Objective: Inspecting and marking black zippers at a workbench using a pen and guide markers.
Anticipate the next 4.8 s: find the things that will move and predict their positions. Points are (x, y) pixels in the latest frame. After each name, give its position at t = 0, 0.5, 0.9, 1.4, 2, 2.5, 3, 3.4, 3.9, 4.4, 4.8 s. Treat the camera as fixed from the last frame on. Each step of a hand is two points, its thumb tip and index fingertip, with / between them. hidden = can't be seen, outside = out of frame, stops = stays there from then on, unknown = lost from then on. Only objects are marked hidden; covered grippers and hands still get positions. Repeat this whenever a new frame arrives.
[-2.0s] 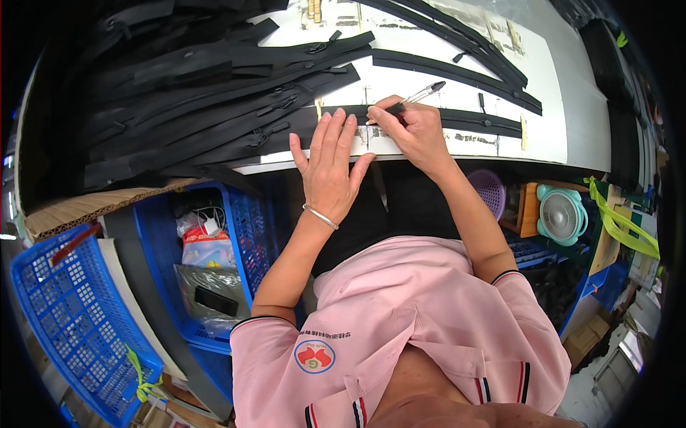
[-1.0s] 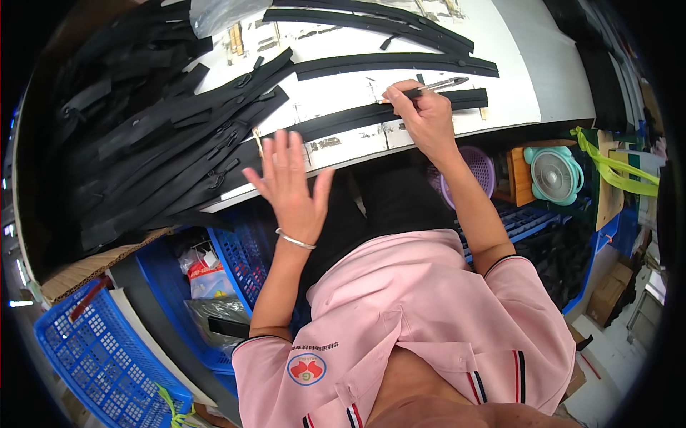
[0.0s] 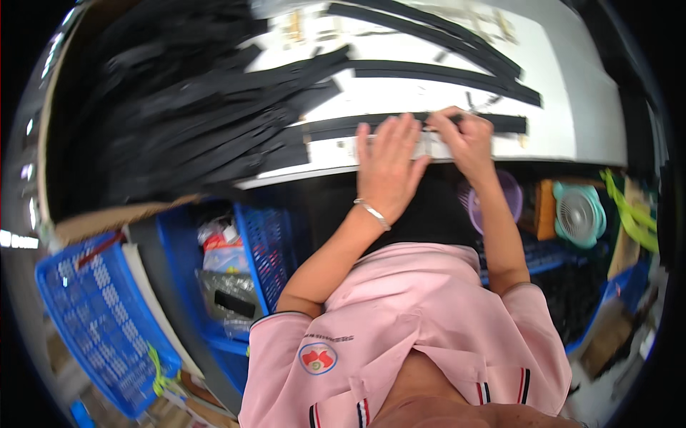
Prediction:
clear pen with black grip: (463, 113) (537, 115) (529, 115) (517, 115) (532, 118) (518, 123) (502, 119) (501, 121) (418, 160) (347, 197) (262, 216)
black zipper: (418, 122) (424, 119) (426, 119) (416, 122) (419, 119) (411, 112) (413, 109) (412, 111) (417, 112) (448, 78) (448, 78)
cardboard box of black zippers: (145, 112) (145, 112) (145, 112) (145, 112) (145, 112) (145, 112) (139, 145) (136, 141) (131, 142) (124, 149) (127, 132)
left hand: (424, 160)/(415, 124) (426, 158)/(420, 122) (452, 145)/(458, 124) (475, 130)/(477, 124) (480, 131)/(483, 121) (264, 213)/(264, 188) (214, 181)/(181, 177) (203, 165)/(169, 149) (208, 185)/(179, 163) (215, 187)/(188, 158) (219, 185)/(181, 161)
right hand: (432, 116)/(432, 119) (515, 108)/(508, 111) (502, 107)/(494, 110) (492, 108)/(486, 110) (507, 117)/(501, 122) (495, 111)/(498, 96) (482, 110)/(489, 88) (482, 108)/(487, 89) (398, 150)/(391, 132) (320, 193)/(311, 175) (265, 209)/(252, 196)

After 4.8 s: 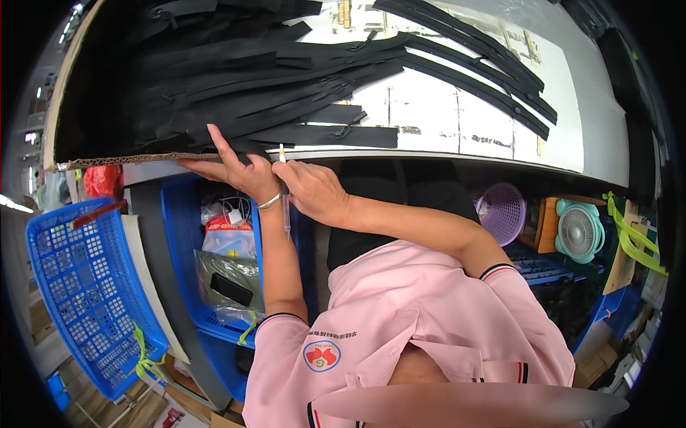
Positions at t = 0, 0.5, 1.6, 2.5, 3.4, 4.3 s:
clear pen with black grip: (285, 193) (342, 167) (514, 171) (510, 177) (517, 179) (455, 105)
black zipper: (244, 146) (282, 134) (432, 117) (449, 122) (451, 120) (445, 119)
cardboard box of black zippers: (155, 86) (153, 85) (205, 44) stops
left hand: (243, 155)/(211, 122) (244, 153)/(214, 133) (326, 80)/(324, 48) (384, 158)/(374, 120) (378, 155)/(372, 118) (397, 156)/(380, 115)
right hand: (288, 187)/(278, 169) (346, 167)/(336, 140) (515, 159)/(512, 153) (505, 167)/(521, 156) (512, 159)/(526, 152) (416, 100)/(410, 104)

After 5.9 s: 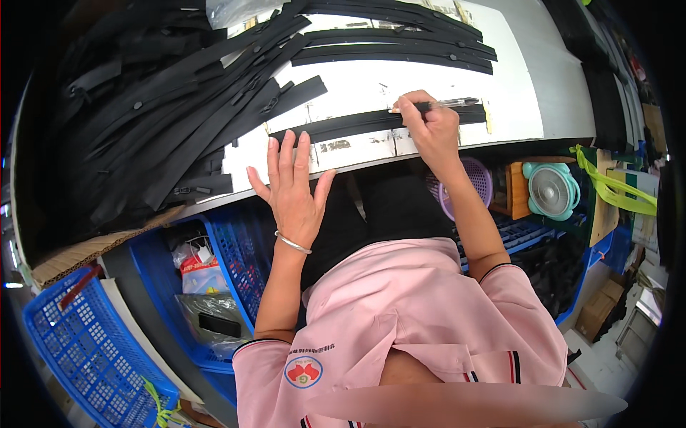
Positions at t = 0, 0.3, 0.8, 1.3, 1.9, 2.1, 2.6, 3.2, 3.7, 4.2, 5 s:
clear pen with black grip: (434, 105) (425, 105) (428, 109) (442, 114) (483, 100) (473, 101) (481, 107) (472, 127) (455, 125) (486, 149) (469, 140)
black zipper: (375, 121) (376, 121) (379, 120) (382, 120) (385, 118) (380, 122) (383, 123) (382, 110) (387, 59) stops
black zipper: hidden hidden hidden hidden hidden hidden hidden hidden (306, 150) (380, 121) (381, 119)
left hand: (332, 173)/(305, 137) (333, 170)/(305, 135) (376, 130)/(373, 122) (371, 129)/(370, 122) (430, 123)/(432, 114) (440, 122)/(441, 116) (443, 124)/(444, 114) (296, 94)/(292, 86) (389, 118)/(389, 106) (352, 144)/(353, 128) (334, 165)/(309, 132)
right hand: (400, 102)/(401, 110) (395, 106)/(395, 108) (398, 108)/(396, 113) (412, 117)/(407, 126) (460, 94)/(455, 102) (454, 96)/(451, 104) (459, 107)/(456, 115) (441, 108)/(449, 88) (433, 97)/(437, 84) (471, 139)/(478, 120) (433, 116)/(424, 103)

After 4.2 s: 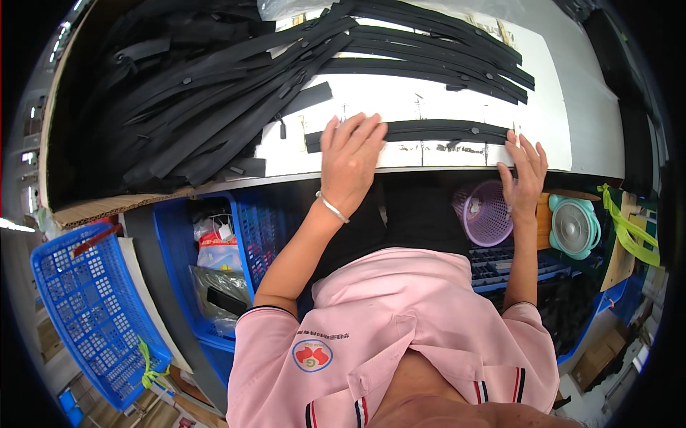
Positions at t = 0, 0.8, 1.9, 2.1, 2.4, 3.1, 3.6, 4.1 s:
clear pen with black grip: (512, 173) (495, 161) (388, 117) (386, 116) (473, 115) (457, 112) (447, 108) (520, 115)
left hand: (383, 148)/(386, 133) (363, 166)/(343, 130) (363, 165)/(343, 131) (361, 166)/(343, 132) (359, 167)/(341, 133) (417, 168)/(408, 129) (412, 160)/(408, 126) (407, 158)/(402, 124)
right hand: (500, 162)/(509, 143) (463, 133)/(457, 119) (357, 131)/(361, 131) (360, 132)/(363, 133) (438, 110)/(435, 114) (429, 113)/(427, 114) (427, 117)/(425, 122) (496, 112)/(490, 115)

